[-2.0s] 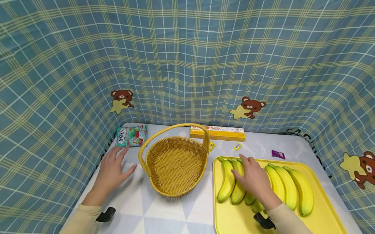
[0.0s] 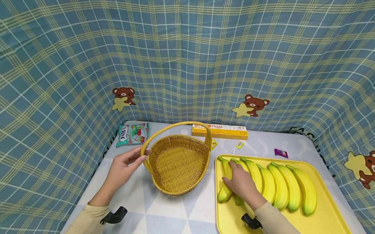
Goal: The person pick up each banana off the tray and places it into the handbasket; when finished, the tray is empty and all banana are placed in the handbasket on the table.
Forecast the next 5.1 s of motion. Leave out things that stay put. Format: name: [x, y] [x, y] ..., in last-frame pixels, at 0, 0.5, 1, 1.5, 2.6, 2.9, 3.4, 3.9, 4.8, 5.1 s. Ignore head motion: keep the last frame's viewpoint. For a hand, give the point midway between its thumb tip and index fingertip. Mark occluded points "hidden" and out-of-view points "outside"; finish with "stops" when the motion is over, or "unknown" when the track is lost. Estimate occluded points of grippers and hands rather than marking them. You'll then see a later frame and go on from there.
yellow banana: [227, 177] [231, 176] [227, 172] [188, 161] [172, 170] stops
yellow banana: [243, 179] [243, 179] [243, 179] [243, 179] [243, 179] [243, 179] [243, 179] [243, 178] [234, 178] [233, 177]
right hand: [225, 170] [228, 170] [220, 163] [182, 153] [164, 163] [166, 161] [201, 163] [239, 170] [231, 174] [230, 173]

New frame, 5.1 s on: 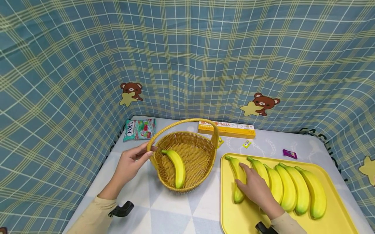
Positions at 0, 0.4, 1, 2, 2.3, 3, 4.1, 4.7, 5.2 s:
yellow banana: [240, 177] [243, 177] [214, 162] [187, 162] stops
yellow banana: [263, 177] [263, 177] [263, 177] [263, 177] [263, 177] [263, 177] [250, 181] [231, 167] [201, 153]
right hand: [237, 172] [238, 171] [209, 156] [182, 158] [184, 156] [234, 164] [245, 175] [225, 161] [195, 148]

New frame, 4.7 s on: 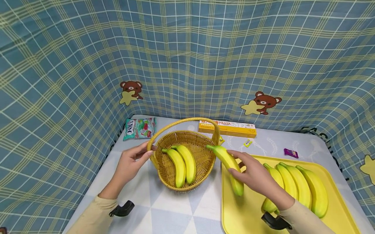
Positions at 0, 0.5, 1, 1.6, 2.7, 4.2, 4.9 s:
yellow banana: [232, 167] [201, 153] [197, 154] stops
yellow banana: [277, 182] [277, 182] [277, 182] [277, 182] [277, 182] [244, 175] [183, 161]
right hand: [226, 161] [196, 147] [192, 148] [193, 150] [255, 171] [238, 167] [178, 154]

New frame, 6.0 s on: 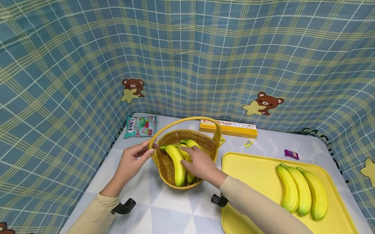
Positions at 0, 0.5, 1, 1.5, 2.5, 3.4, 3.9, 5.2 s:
yellow banana: [290, 188] [290, 188] [290, 188] [278, 188] [254, 177] [193, 152] [189, 156] [187, 158]
right hand: [179, 154] [215, 164] [278, 176] [276, 183] [248, 170] [189, 148] [184, 150] [244, 160]

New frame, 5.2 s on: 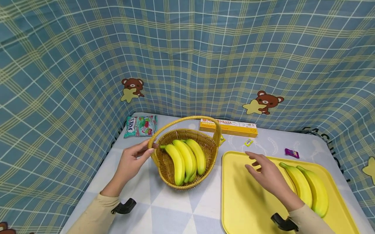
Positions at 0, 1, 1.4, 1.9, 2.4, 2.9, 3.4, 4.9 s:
yellow banana: [303, 186] [288, 185] [272, 185] [265, 180] [231, 162] [202, 151] [197, 153] [196, 154]
right hand: [244, 159] [285, 180] [269, 180] [261, 174] [226, 156] [197, 144] [192, 146] [285, 172]

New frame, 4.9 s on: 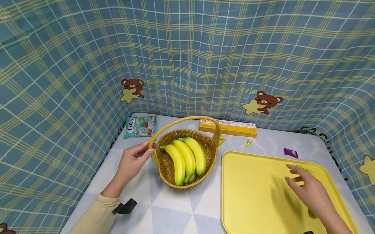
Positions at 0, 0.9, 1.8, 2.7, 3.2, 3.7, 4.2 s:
yellow banana: [316, 189] [300, 187] [270, 182] [201, 158] [174, 155] [168, 164] [169, 168]
right hand: [284, 171] [299, 181] [265, 173] [194, 152] [167, 150] [160, 157] [163, 165]

